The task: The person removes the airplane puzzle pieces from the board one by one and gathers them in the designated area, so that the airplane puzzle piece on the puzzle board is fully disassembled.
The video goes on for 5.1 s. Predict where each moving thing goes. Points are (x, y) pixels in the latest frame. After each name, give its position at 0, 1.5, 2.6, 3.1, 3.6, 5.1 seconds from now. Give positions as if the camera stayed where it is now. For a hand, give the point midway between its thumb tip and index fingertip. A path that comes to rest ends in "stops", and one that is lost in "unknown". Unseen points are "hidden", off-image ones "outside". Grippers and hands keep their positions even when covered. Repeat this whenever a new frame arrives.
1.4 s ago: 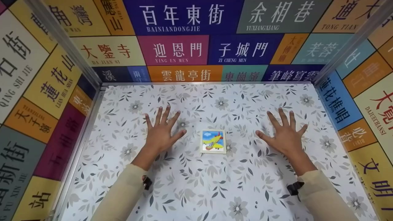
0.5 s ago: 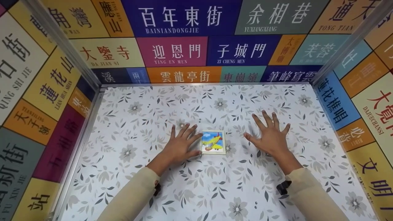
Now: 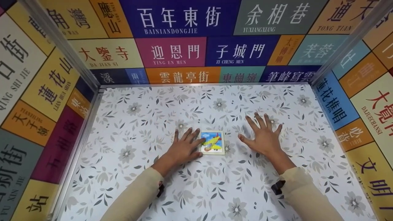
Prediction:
right hand: (247, 123) (225, 129) (210, 131) stops

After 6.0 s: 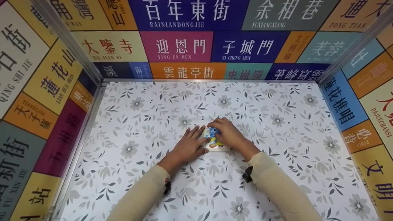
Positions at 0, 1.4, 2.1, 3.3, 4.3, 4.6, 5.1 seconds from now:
blue puzzle piece with white cloud: (213, 130) (239, 129) hidden (240, 128) stops
right hand: (215, 127) (242, 124) (233, 127) (217, 130) stops

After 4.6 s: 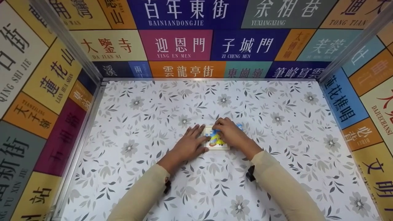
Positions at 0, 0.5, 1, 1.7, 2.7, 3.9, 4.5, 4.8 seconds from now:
blue sky puzzle piece: (216, 131) (216, 130) (224, 129) hidden (247, 127) (248, 127) hidden hidden
right hand: (218, 128) (218, 128) (226, 128) (242, 126) (252, 126) (252, 126) (246, 126) (240, 127)

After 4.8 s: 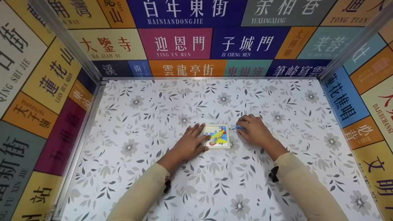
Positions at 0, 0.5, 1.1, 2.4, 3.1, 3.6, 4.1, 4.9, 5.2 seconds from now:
airplane tail puzzle piece: (223, 130) (223, 130) (223, 130) (223, 130) (223, 130) (224, 129) (234, 127) (255, 126) (257, 126)
right hand: (240, 125) (230, 127) (224, 129) (224, 128) (224, 130) (225, 130) (235, 129) (257, 125) (259, 126)

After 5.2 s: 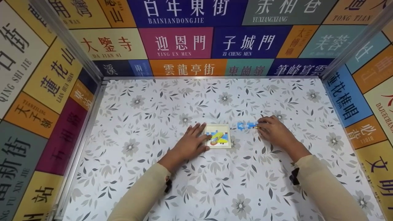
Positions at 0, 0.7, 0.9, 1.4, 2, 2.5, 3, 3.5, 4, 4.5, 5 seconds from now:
right hand: (261, 125) (262, 126) (262, 126) (262, 126) (262, 126) (257, 124) (241, 127) (227, 134) (216, 137) (213, 136) (211, 136)

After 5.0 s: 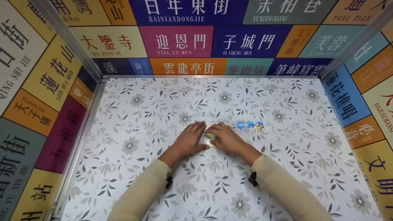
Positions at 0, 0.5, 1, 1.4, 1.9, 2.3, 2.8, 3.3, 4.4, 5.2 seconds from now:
blue and yellow wing puzzle piece: (210, 136) (210, 136) (210, 136) (210, 135) (211, 135) (210, 135) (215, 134) (226, 134) (241, 135) (241, 134)
right hand: (211, 135) (211, 135) (211, 135) (211, 134) (213, 134) (213, 135) (217, 135) (229, 135) (244, 136) (245, 135)

